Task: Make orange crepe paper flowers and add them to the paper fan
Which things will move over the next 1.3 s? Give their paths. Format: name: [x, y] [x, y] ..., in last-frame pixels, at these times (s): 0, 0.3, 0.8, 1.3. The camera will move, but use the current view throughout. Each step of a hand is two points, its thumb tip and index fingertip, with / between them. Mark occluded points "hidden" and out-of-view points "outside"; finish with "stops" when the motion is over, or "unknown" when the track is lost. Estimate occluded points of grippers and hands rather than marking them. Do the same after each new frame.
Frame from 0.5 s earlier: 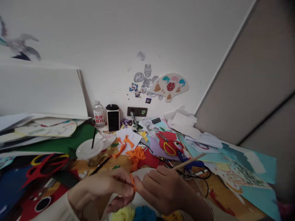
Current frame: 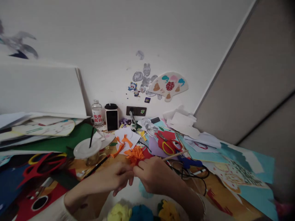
thin wooden stick: [170, 157] [138, 157] [138, 155] [139, 164]
orange crepe paper petal: [134, 166] [136, 157] [136, 156] [131, 167]
left hand: [137, 173]/[132, 186] [135, 165]/[131, 153] [136, 160]/[137, 166] [131, 155]/[129, 164]
right hand: [141, 175]/[141, 176] [140, 158]/[142, 160] [140, 156]/[144, 165] [137, 166]/[146, 170]

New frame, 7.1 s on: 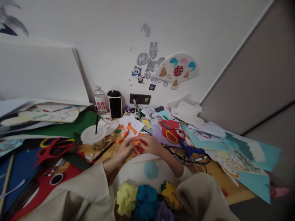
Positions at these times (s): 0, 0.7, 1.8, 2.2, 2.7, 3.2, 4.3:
white tape roll: hidden hidden [170, 137] [149, 145] [139, 156] [146, 153] [166, 130]
orange crepe paper petal: [137, 143] [142, 151] [142, 152] [140, 141] [131, 139] [143, 145] [152, 120]
left hand: [137, 144]/[139, 141] [145, 156]/[142, 152] [145, 155]/[141, 154] [140, 143]/[140, 144] [134, 137]/[133, 143] [144, 150]/[146, 150] [152, 123]/[151, 124]
right hand: [141, 143]/[135, 141] [164, 142]/[165, 142] [173, 137]/[171, 141] [155, 144]/[151, 146] [147, 164]/[140, 166] [144, 154]/[141, 154] [162, 128]/[160, 128]

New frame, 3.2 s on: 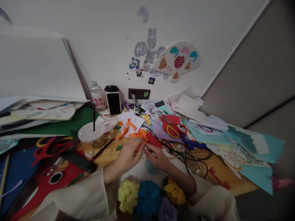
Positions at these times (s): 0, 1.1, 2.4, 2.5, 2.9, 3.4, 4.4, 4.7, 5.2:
white tape roll: [147, 149] [168, 125] [159, 132] [159, 132] [162, 132] [162, 133] [162, 130] stops
orange crepe paper petal: [143, 141] [153, 114] [151, 118] [151, 118] [149, 116] [154, 120] [152, 119] stops
left hand: [144, 146]/[147, 146] [153, 117]/[152, 119] [152, 122]/[149, 122] [152, 122]/[149, 121] [153, 121]/[151, 124] [154, 126]/[154, 130] [155, 127]/[156, 131] [154, 125]/[154, 130] [155, 125]/[154, 128]
right hand: [145, 150]/[141, 150] [163, 122]/[161, 123] [155, 126]/[165, 126] [155, 126]/[164, 125] [158, 127]/[159, 126] [158, 125]/[157, 127] [156, 123]/[156, 126] [155, 124]/[155, 125] [156, 123]/[155, 123]

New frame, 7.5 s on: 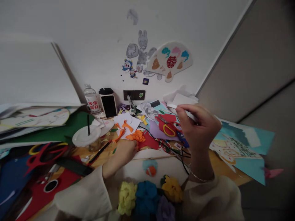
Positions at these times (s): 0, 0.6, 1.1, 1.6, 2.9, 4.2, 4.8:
white tape roll: [192, 118] [185, 118] [155, 135] [145, 146] [146, 142] [144, 137] [148, 136]
orange crepe paper petal: hidden [135, 138] [135, 126] [139, 126] [140, 127] [135, 125] [135, 128]
left hand: [138, 151]/[137, 153] [135, 145]/[134, 146] [137, 129]/[136, 128] [139, 132]/[138, 130] [138, 134]/[140, 132] [133, 129]/[134, 131] [135, 131]/[136, 130]
right hand: [180, 108]/[177, 110] [173, 112]/[170, 113] [146, 134]/[143, 137] [142, 132]/[138, 134] [141, 134]/[141, 113] [142, 127]/[140, 131] [142, 129]/[139, 128]

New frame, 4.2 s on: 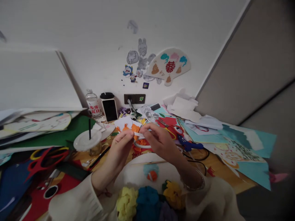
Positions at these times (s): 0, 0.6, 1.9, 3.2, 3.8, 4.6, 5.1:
white tape roll: [144, 141] [148, 140] [144, 141] [179, 135] [178, 133] [178, 133] [165, 131]
orange crepe paper petal: [136, 129] [136, 132] [130, 132] hidden [150, 171] [149, 175] [149, 175]
left hand: [133, 133]/[134, 136] [136, 135]/[136, 135] [134, 135]/[131, 138] [160, 177]/[156, 185] [155, 169]/[149, 172] [140, 149]/[138, 152] [138, 139]/[138, 143]
right hand: [142, 131]/[140, 136] [142, 133]/[140, 133] [138, 142]/[134, 139] [168, 123]/[168, 122] [168, 123]/[168, 122] [167, 123]/[167, 122] [159, 125]/[154, 124]

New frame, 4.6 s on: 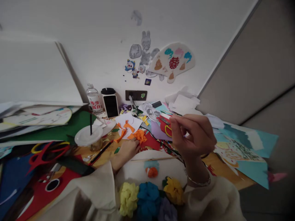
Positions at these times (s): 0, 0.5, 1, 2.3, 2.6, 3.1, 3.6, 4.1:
white tape roll: [183, 131] [169, 128] [155, 139] [156, 136] [154, 137] [154, 138] [153, 139] [155, 135]
orange crepe paper petal: hidden [139, 133] [138, 128] [146, 131] [143, 129] [144, 131] [141, 129] [141, 130]
left hand: [141, 146]/[139, 148] [140, 136]/[139, 140] [141, 131]/[136, 131] [148, 137]/[145, 136] [142, 133]/[140, 133] [142, 135]/[140, 136] [138, 133]/[135, 134] [139, 135]/[140, 132]
right hand: [172, 120]/[172, 118] [163, 121]/[158, 120] [150, 135]/[139, 134] [148, 136]/[143, 113] [146, 135]/[146, 124] [145, 135]/[149, 135] [145, 135]/[146, 134] [147, 132]/[147, 134]

